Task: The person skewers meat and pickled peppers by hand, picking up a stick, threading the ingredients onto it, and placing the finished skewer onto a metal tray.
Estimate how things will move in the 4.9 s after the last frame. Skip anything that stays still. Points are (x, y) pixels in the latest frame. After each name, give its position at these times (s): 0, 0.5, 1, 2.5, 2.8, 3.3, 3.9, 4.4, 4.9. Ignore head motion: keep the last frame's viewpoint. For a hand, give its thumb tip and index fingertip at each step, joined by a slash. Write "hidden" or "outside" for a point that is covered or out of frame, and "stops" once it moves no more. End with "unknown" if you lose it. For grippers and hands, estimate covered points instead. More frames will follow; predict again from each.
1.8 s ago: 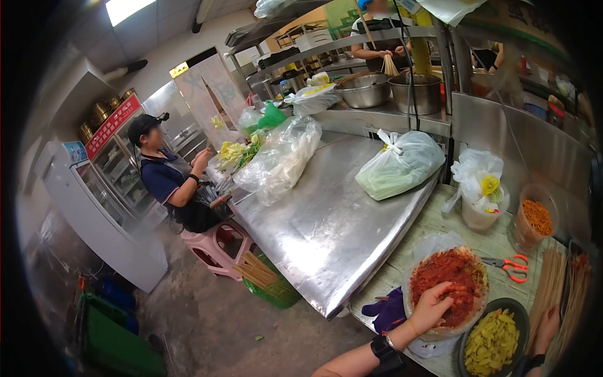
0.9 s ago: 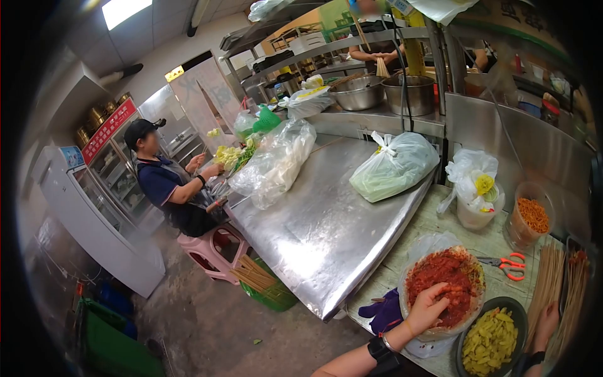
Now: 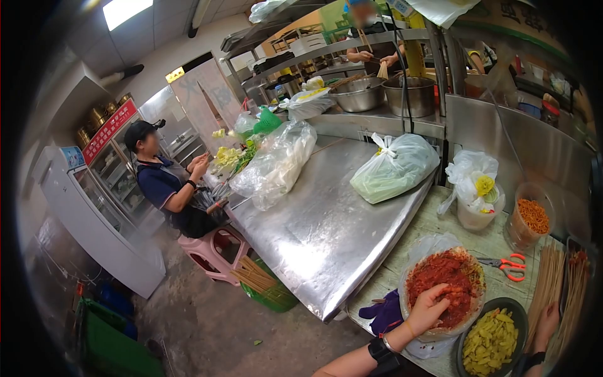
piece of red marinated meat: hidden hidden hidden (427, 289) (419, 270) (445, 262) (447, 257) (447, 269) (444, 265)
left hand: (448, 301)/(454, 287) (448, 302)/(454, 288) (448, 298)/(455, 288) (426, 290)/(430, 280) (422, 276)/(425, 269) (442, 264)/(442, 259) (446, 260)/(452, 260) (445, 273)/(453, 263) (443, 277)/(448, 270)
right hand: (551, 306)/(551, 310) (551, 306)/(551, 310) (549, 306)/(549, 307) (524, 343)/(519, 346) (540, 341)/(526, 350) (525, 347)/(512, 350) stops

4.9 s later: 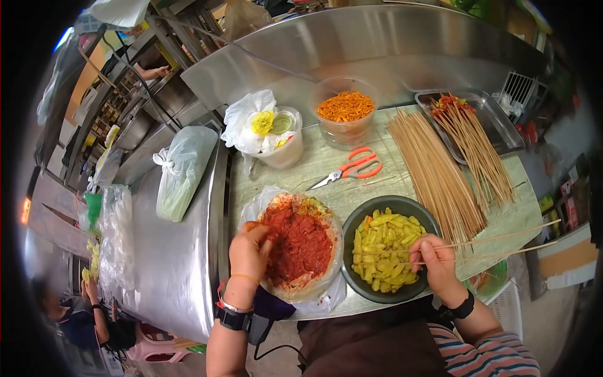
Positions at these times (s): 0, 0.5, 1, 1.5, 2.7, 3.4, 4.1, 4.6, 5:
pair of bamboo skewers: (462, 251) (467, 251) (462, 253) (466, 253) (463, 254) (460, 254) (500, 242) (505, 232) (491, 233)
piece of red marinated meat: (262, 229) (262, 225) (262, 221) (262, 236) (259, 244) (282, 248) (293, 247) (297, 245) (299, 250)
left hand: (270, 240)/(270, 231) (284, 217)/(280, 212) (259, 223)/(266, 217) (270, 240)/(271, 229) (263, 241)/(264, 236) (274, 241)/(285, 237) (292, 244)/(294, 240) (300, 243)/(300, 233) (305, 246)/(307, 242)
right hand: (425, 243)/(414, 253) (424, 243)/(414, 253) (423, 245)/(414, 254) (423, 246)/(414, 255) (424, 245)/(414, 253) (423, 245)/(413, 253) (453, 225)/(439, 233) (462, 225)/(448, 239) (444, 226)/(433, 242)

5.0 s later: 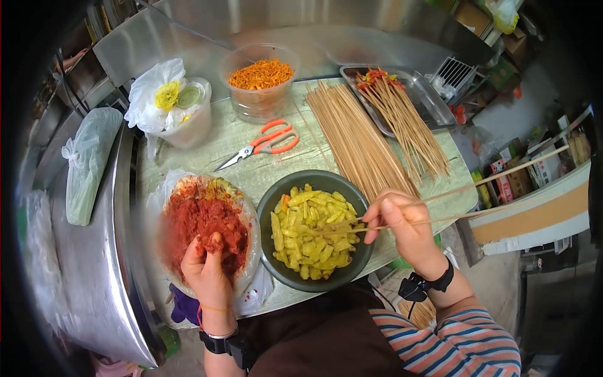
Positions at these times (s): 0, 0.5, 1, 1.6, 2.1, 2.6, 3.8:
pair of bamboo skewers: (441, 207) (376, 219) (370, 243) (313, 157) (319, 145) (335, 161) (317, 280)
piece of red marinated meat: (209, 243) (227, 242) (234, 232) (232, 230) (232, 228) (222, 227) (219, 223)
yellow-green pickled pepper: (311, 232) (214, 242) (207, 238) hidden hidden hidden hidden
left hand: (216, 238)/(218, 232) (197, 241)/(216, 227) (221, 241)/(219, 227) (226, 243)/(223, 230) (218, 244)/(220, 225) (208, 244)/(208, 227) (193, 245)/(191, 229)
right hand: (383, 202)/(370, 221) (329, 204)/(309, 223) (304, 234)/(287, 238) (297, 145)/(285, 170) (290, 137)/(282, 165) (298, 153)/(284, 183) (281, 274)/(269, 265)

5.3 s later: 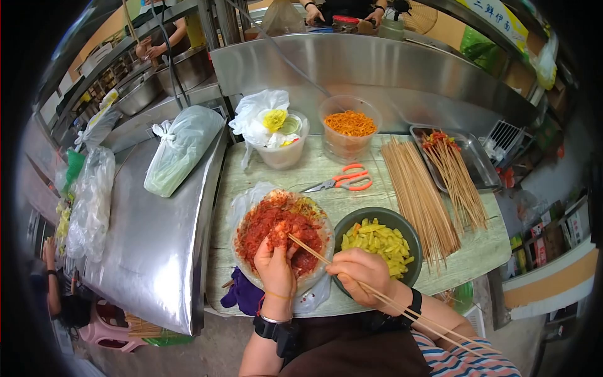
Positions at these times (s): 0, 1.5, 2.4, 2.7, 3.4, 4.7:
pair of bamboo skewers: (382, 297) (473, 177) hidden hidden hidden hidden
piece of red marinated meat: (280, 234) (451, 133) hidden hidden hidden hidden
pair of bamboo skewers: hidden hidden hidden (442, 185) (489, 207) (451, 246)
left hand: (281, 237)/(281, 224) (300, 237)/(286, 224) (295, 247)/(297, 233) (296, 248)/(298, 232) (275, 236)/(274, 219) (260, 245)/(262, 232)
right hand: (336, 276)/(332, 268) (468, 165)/(463, 165) (431, 213)/(434, 215) (441, 205)/(444, 210) (477, 203)/(481, 201) (459, 230)/(445, 240)

